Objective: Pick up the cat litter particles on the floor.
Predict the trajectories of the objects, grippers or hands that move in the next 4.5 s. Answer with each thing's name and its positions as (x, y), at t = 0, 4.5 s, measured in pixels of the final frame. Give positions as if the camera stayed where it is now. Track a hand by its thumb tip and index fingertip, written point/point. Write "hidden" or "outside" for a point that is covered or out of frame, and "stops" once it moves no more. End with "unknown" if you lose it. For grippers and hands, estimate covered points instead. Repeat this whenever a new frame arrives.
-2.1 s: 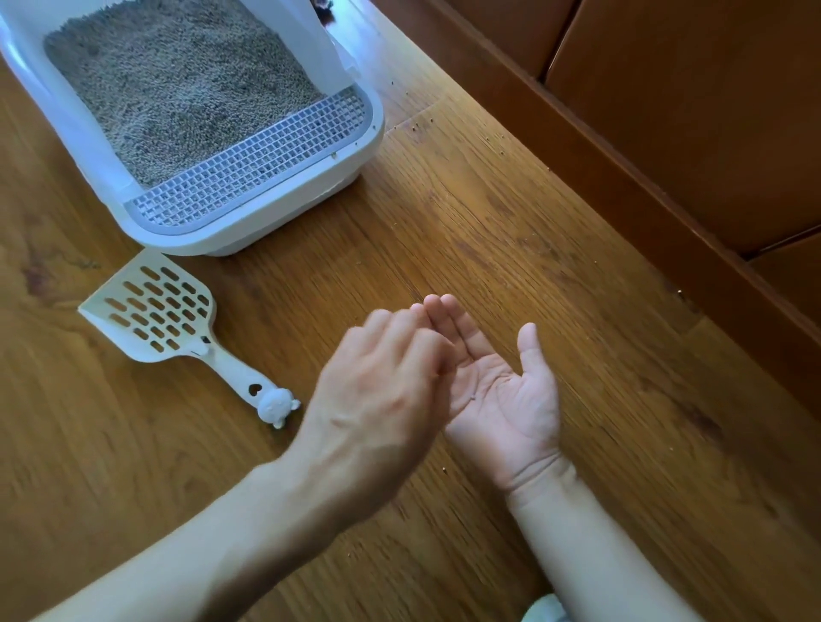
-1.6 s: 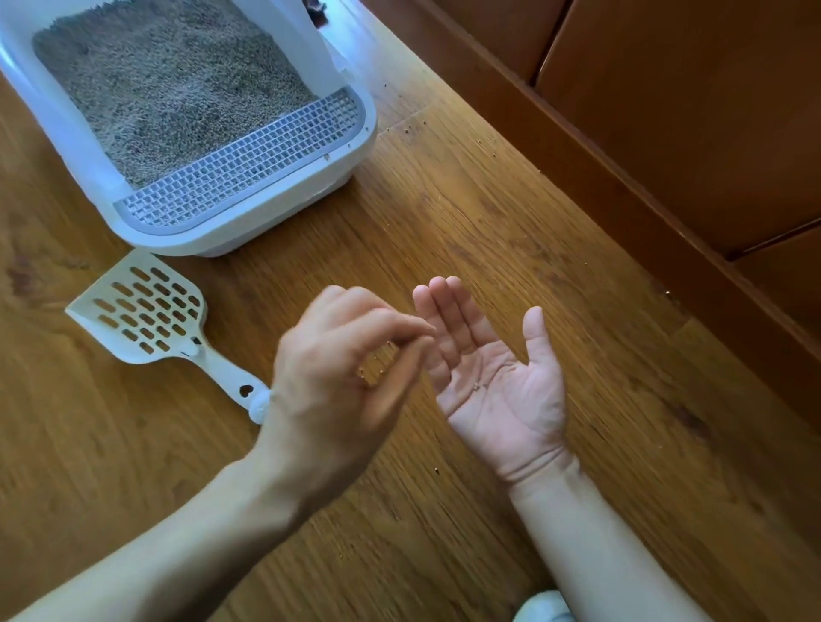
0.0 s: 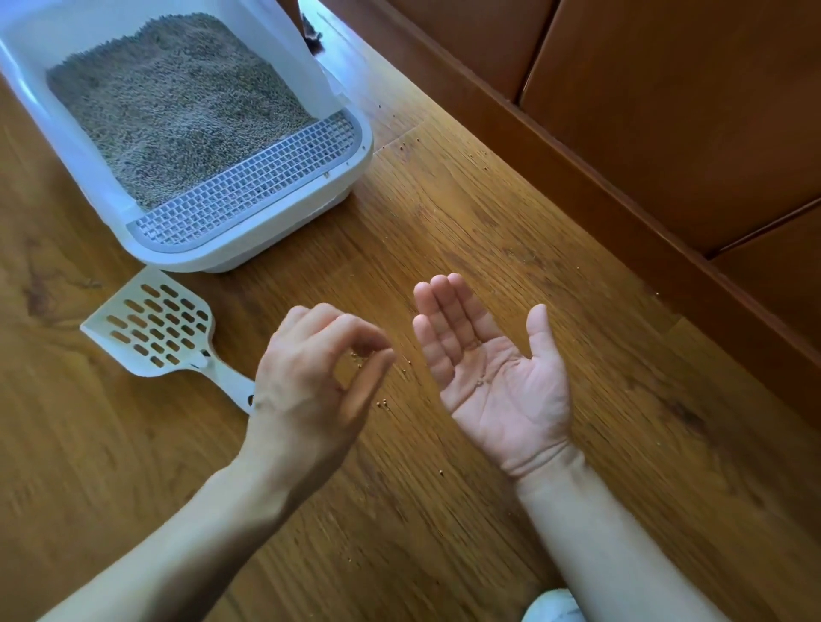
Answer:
small bunch of gray cat litter pellets: (480, 382) (496, 387)
left hand: (387, 349)/(378, 348) (442, 348)/(427, 354)

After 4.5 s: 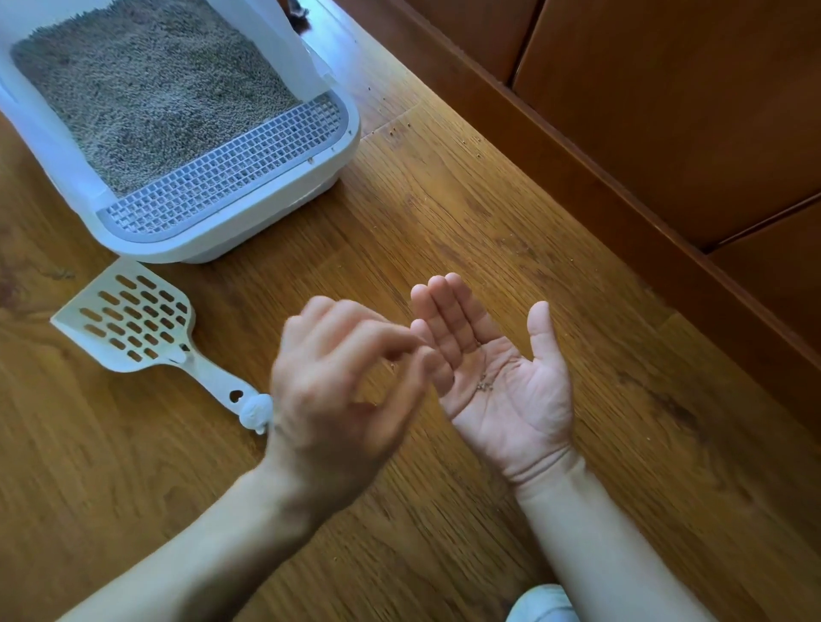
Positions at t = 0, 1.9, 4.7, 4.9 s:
small bunch of gray cat litter pellets: (485, 383) (477, 388) hidden (463, 382)
left hand: (427, 345)/(412, 352) (439, 361)/(434, 366) unknown

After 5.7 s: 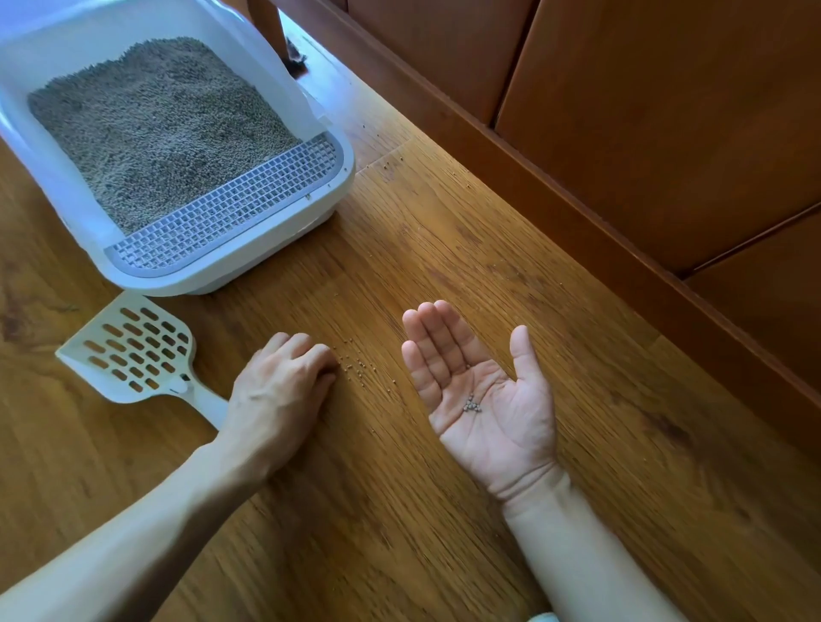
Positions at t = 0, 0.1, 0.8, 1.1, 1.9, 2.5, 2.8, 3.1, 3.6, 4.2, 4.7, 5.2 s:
left hand: (328, 375)/(328, 366) (336, 374)/(336, 371) (334, 377)/(320, 384) (391, 347)/(377, 352) (330, 384)/(326, 376) (334, 370)/(322, 371) (326, 381)/(318, 374) (330, 368)/(325, 371) (339, 363)/(332, 364) (347, 357)/(337, 354) unknown

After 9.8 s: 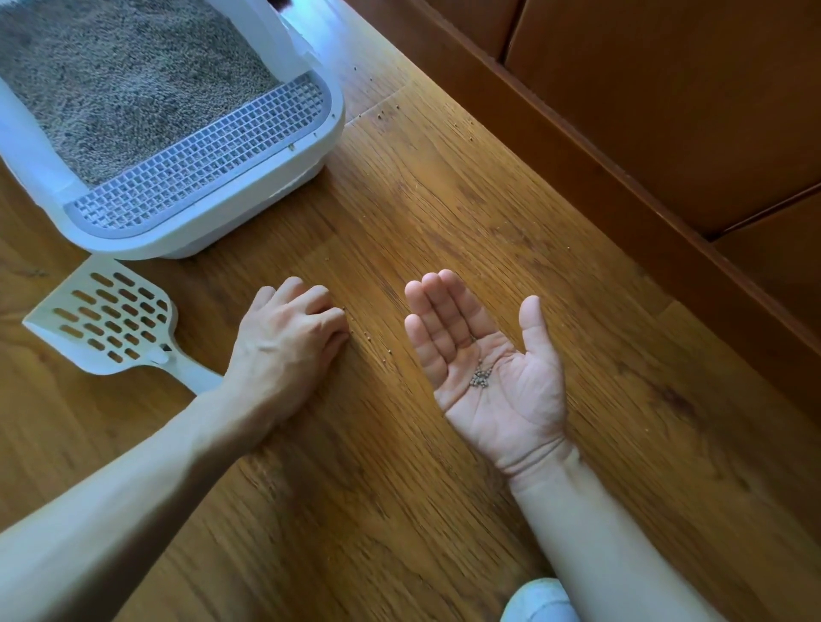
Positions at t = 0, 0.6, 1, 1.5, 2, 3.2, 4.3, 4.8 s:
small bunch of gray cat litter pellets: (480, 377) (483, 378) (481, 381) (466, 379) (450, 378) (481, 380) (508, 381) (505, 386)
left hand: (343, 328)/(336, 333) (348, 336)/(339, 336) (346, 339)/(342, 334) (458, 332)/(440, 349) (376, 327)/(367, 330) (321, 337)/(311, 341) (394, 341)/(380, 339) (418, 303)/(401, 314)

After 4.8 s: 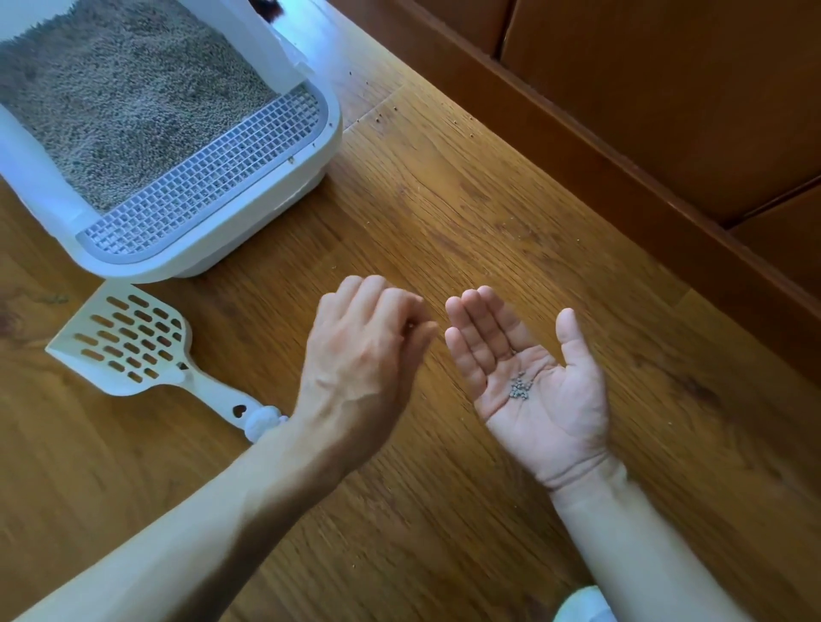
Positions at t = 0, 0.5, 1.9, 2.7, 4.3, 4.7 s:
small bunch of gray cat litter pellets: (520, 387) (531, 386) (537, 395) (525, 396) stops
left hand: (426, 311)/(410, 321) (467, 332)/(459, 339) (367, 350)/(355, 362) (420, 322)/(415, 324) (352, 309)/(342, 311) (404, 305)/(392, 314)

